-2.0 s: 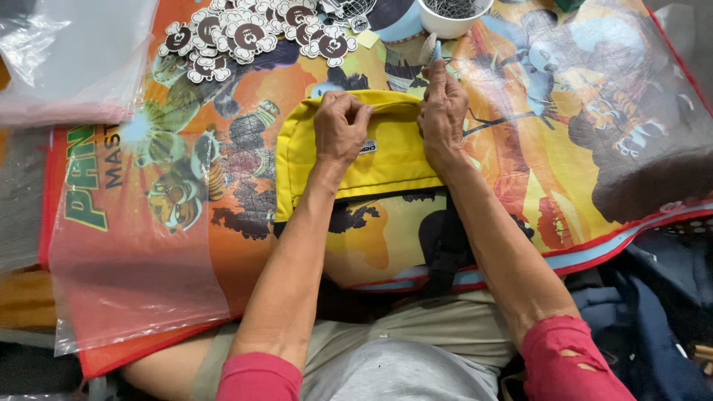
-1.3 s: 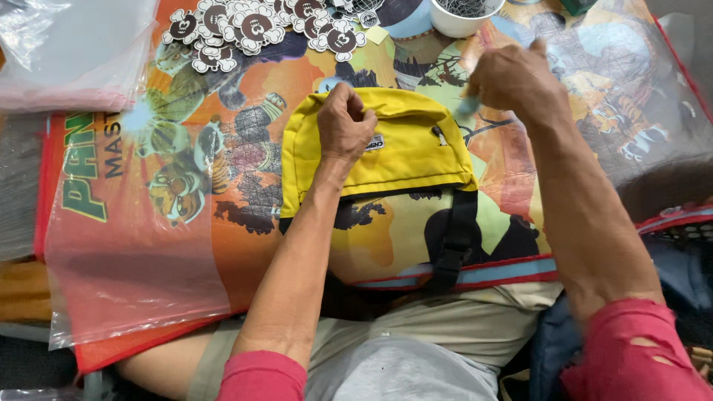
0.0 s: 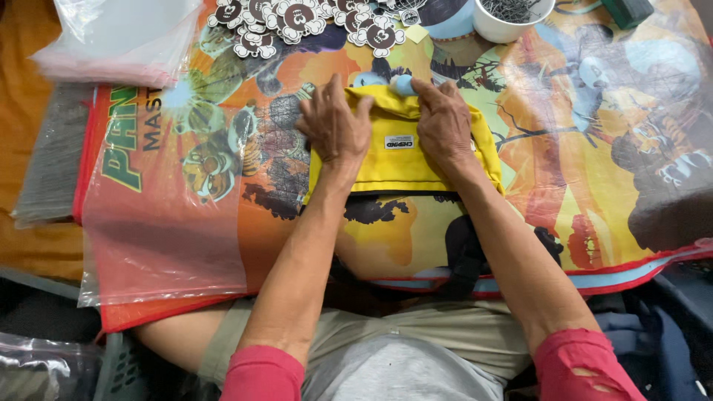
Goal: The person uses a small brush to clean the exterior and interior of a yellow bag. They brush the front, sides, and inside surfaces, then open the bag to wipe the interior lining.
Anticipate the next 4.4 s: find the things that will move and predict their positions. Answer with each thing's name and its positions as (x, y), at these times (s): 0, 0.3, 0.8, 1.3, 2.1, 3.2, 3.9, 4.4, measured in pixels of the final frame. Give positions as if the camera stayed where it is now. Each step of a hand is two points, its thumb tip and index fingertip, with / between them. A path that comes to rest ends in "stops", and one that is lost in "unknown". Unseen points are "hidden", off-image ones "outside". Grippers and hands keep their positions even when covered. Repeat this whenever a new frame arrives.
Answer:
small light blue brush: (414, 87) (410, 87) (316, 135) (358, 84) (481, 124) (500, 116) (489, 120) (502, 109)
left hand: (364, 98)/(336, 78) (376, 132)/(358, 110) (382, 164)/(365, 135) (386, 153)/(356, 117) (446, 102)/(446, 99) (450, 112)/(468, 112) (469, 133)/(465, 111) (474, 139)/(470, 114)
right hand: (425, 96)/(415, 87) (424, 96)/(413, 85) (328, 141)/(310, 140) (355, 101)/(355, 84) (493, 131)/(478, 119) (496, 125)/(499, 128) (488, 133)/(489, 133) (487, 128)/(488, 135)

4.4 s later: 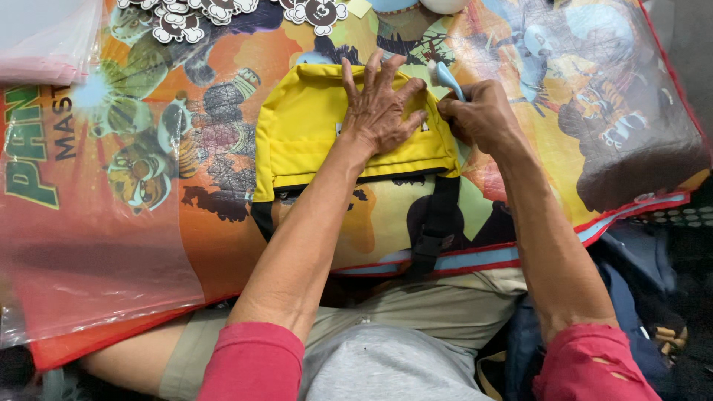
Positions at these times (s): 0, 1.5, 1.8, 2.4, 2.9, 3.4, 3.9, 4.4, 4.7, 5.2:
small light blue brush: (450, 82) (470, 104) (441, 113) (450, 110) (453, 102) (450, 97) (451, 74) (445, 103) (444, 109) (472, 143)
left hand: (426, 117)/(419, 90) (459, 121)/(430, 101) (457, 123)/(432, 100) (459, 126)/(432, 100) (462, 123)/(431, 103) (461, 124)/(423, 67) (451, 125)/(423, 61) (461, 122)/(419, 63) (462, 144)/(418, 64) (431, 85)/(430, 71)
right hand: (436, 104)/(438, 111) (475, 108)/(470, 92) (448, 116)/(437, 106) (459, 111)/(449, 103) (457, 105)/(452, 87) (452, 102)/(452, 89) (460, 74)/(459, 79) (447, 105)/(447, 98) (452, 112)/(442, 103) (474, 140)/(468, 140)

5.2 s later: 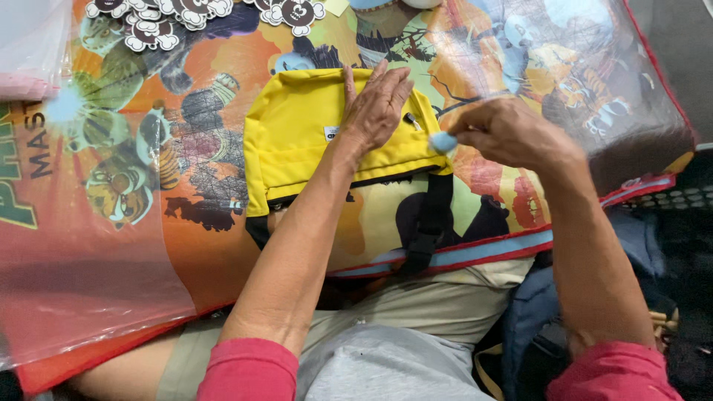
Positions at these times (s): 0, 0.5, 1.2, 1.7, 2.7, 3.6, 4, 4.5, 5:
small light blue brush: (455, 139) (434, 98) (435, 103) (438, 103) (429, 86) (484, 186) (476, 172) (376, 222) (302, 318)
left hand: (411, 82)/(410, 68) (416, 124)/(408, 97) (420, 126)/(422, 111) (408, 152)/(414, 149) (412, 161)/(417, 154) (406, 145)/(413, 139) (412, 149)/(403, 155) (408, 141)/(403, 147) (404, 140)/(399, 148)
right hand: (456, 136)/(451, 136) (436, 101)/(433, 92) (434, 106)/(434, 98) (439, 107)/(437, 98) (434, 83)/(447, 86) (492, 182)/(486, 184) (477, 177)/(476, 166) (371, 222)/(371, 210) (299, 307)/(282, 310)

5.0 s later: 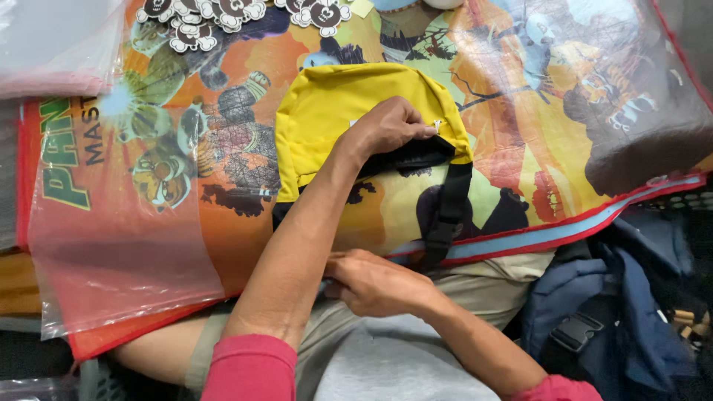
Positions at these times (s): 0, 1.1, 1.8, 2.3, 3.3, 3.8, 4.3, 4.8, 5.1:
yellow waist bag with black strap: (371, 121) (364, 109) (365, 108) (365, 107) (361, 106) (365, 112) (364, 113) stops
small light blue brush: (330, 285) (500, 116) (493, 115) (525, 79) (526, 89) (526, 89) (527, 84) (489, 99) (493, 136)
left hand: (427, 133)/(421, 141) (371, 173)/(352, 142) (356, 133)/(355, 128) (354, 132)/(352, 128) (347, 120)/(336, 134) (370, 130)/(366, 126) (414, 173)/(413, 179) (407, 166)/(407, 177) (442, 214)/(444, 194)
right hand: (323, 282)/(308, 285) (496, 125)/(496, 118) (477, 146)/(477, 146) (525, 117)/(521, 109) (406, 163)/(429, 135) (427, 149)/(441, 139) (507, 104)/(531, 91) (497, 115)/(494, 115) (501, 148)/(500, 116)

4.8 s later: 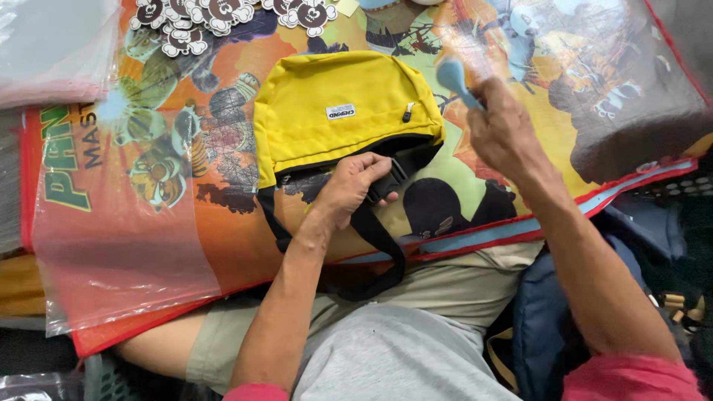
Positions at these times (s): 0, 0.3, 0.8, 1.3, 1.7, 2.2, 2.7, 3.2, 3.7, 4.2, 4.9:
yellow waist bag with black strap: (346, 110) (346, 116) (350, 111) (338, 83) (336, 82) (337, 86) (335, 80) (334, 83) (343, 93) stops
small light blue brush: (465, 91) (467, 126) (446, 145) (435, 153) (430, 120) (429, 118) (431, 109) (370, 88) (381, 102) (433, 105) (363, 124)
left hand: (391, 161)/(392, 172) (426, 205)/(429, 186) (399, 162)/(392, 133) (394, 117)/(377, 112) (440, 177)/(411, 158) (375, 128)/(368, 109) (371, 127)/(372, 113) (370, 122)/(363, 116) (346, 137)/(348, 119) (342, 127)/(347, 113) (342, 127)/(344, 111)
right hand: (475, 107)/(473, 107) (478, 138)/(475, 107) (453, 158)/(445, 135) (446, 154)/(432, 149) (437, 131)/(428, 112) (434, 125)/(427, 112) (437, 119)/(434, 95) (372, 89)/(380, 90) (383, 103)/(393, 106) (435, 112)/(436, 99) (370, 129)/(363, 124)

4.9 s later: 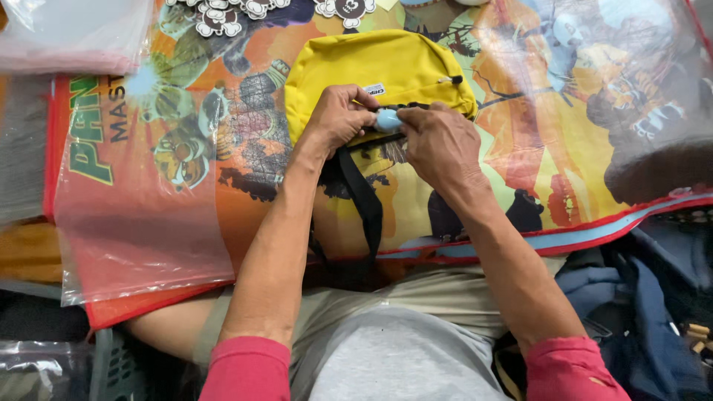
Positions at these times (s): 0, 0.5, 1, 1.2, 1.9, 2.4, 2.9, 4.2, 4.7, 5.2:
small light blue brush: (400, 121) (414, 99) (412, 107) (430, 107) (400, 110) (400, 105) (403, 110) (422, 110) (410, 123) (404, 132)
left hand: (374, 122)/(377, 105) (387, 134)/(386, 117) (387, 132)/(385, 121) (387, 131)/(383, 120) (380, 116)/(389, 101) (387, 118)/(392, 100) (393, 134)/(393, 108) (386, 131)/(383, 105) (389, 114)/(393, 108) (381, 103)/(386, 112)
right hand: (405, 127)/(397, 121) (426, 99)/(416, 94) (422, 108)/(412, 106) (442, 116)/(432, 115) (407, 130)/(403, 98) (400, 131)/(404, 107) (406, 133)/(409, 110) (431, 121)/(425, 110) (414, 134)/(415, 118) (413, 137)/(408, 127)

